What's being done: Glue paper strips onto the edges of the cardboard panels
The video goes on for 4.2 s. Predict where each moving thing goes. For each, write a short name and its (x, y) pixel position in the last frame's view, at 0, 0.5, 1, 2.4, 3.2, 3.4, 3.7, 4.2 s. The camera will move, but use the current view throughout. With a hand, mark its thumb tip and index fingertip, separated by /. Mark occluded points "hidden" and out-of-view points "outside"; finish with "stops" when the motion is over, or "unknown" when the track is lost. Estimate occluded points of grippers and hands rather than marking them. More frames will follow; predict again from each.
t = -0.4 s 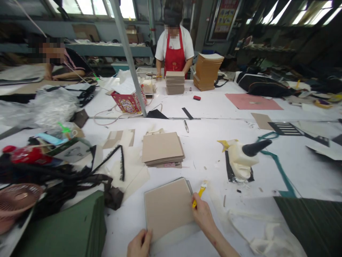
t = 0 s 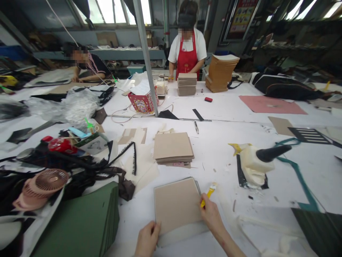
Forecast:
yellow glue brush: (208, 195) (207, 195) (181, 191) (213, 189) (182, 175) (168, 180) (195, 191) (200, 174)
cream paper strip: hidden hidden hidden (147, 167) (140, 185) (155, 193) (172, 211) (174, 189)
left hand: (159, 221)/(157, 236) (177, 218)/(180, 203) (184, 218)/(182, 201) (152, 175)/(149, 176) (144, 183)/(147, 181) (152, 198)/(156, 192) (166, 212)/(164, 213) (159, 190)/(155, 198)
right hand: (202, 204)/(200, 204) (201, 203)/(199, 202) (178, 193)/(174, 188) (210, 188)/(208, 186) (173, 188)/(174, 183) (159, 196)/(160, 195) (183, 203)/(186, 206) (192, 183)/(192, 183)

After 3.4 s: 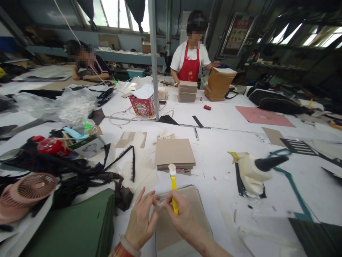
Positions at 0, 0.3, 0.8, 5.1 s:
yellow glue brush: (174, 188) (202, 201) (203, 182) (241, 164)
cream paper strip: (160, 203) (178, 223) (176, 198) hidden
left hand: (157, 209)/(160, 202) (172, 225)/(169, 225) (161, 199)/(156, 208) (180, 182)/(183, 172)
right hand: (166, 207)/(167, 205) (190, 215)/(193, 217) (196, 192)/(195, 192) (237, 157)/(232, 160)

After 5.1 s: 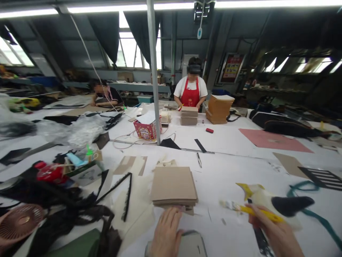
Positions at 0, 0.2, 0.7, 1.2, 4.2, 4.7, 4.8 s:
yellow glue brush: (250, 211) (188, 182) (166, 165) (188, 183) (218, 255) stops
brown cardboard panel: (173, 183) (173, 183) (173, 183) (173, 183) outside outside outside
left hand: (177, 230)/(181, 214) (180, 206)/(181, 194) (178, 201)/(179, 190) (177, 198)/(179, 191) unknown
right hand: (243, 200)/(238, 202) (192, 175)/(190, 180) (167, 162)/(167, 166) (191, 187)/(191, 190) outside stops

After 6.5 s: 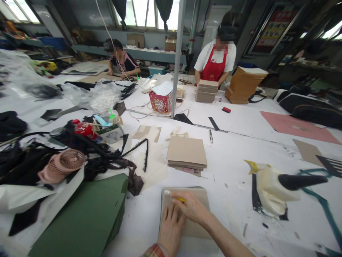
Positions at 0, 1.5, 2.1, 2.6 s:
yellow glue brush: (177, 197) (222, 196) (171, 181) (217, 194)
cream paper strip: hidden (152, 172) (162, 194) (186, 202)
left hand: (181, 223)/(186, 209) (152, 179)/(154, 178) (162, 200)/(162, 188) (171, 196)/(164, 202)
right hand: (176, 200)/(172, 198) (217, 201)/(211, 196) (166, 196)/(163, 198) (207, 202)/(207, 203)

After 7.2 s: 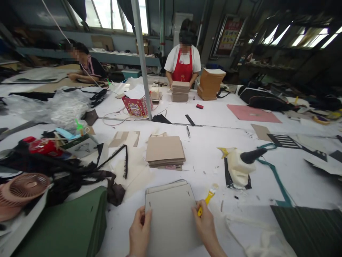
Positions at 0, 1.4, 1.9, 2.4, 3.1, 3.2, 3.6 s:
yellow glue brush: (206, 201) (260, 187) (257, 190) (213, 152) (157, 134) (162, 131) (179, 138)
green sheet with grey back: (172, 220) (176, 188) (176, 188) (176, 188) hidden hidden hidden
right hand: (194, 207)/(198, 211) (258, 187)/(252, 183) (256, 193)/(250, 186) (218, 149)/(214, 151) (157, 131)/(157, 134) (163, 128)/(162, 131) (179, 141)/(179, 141)

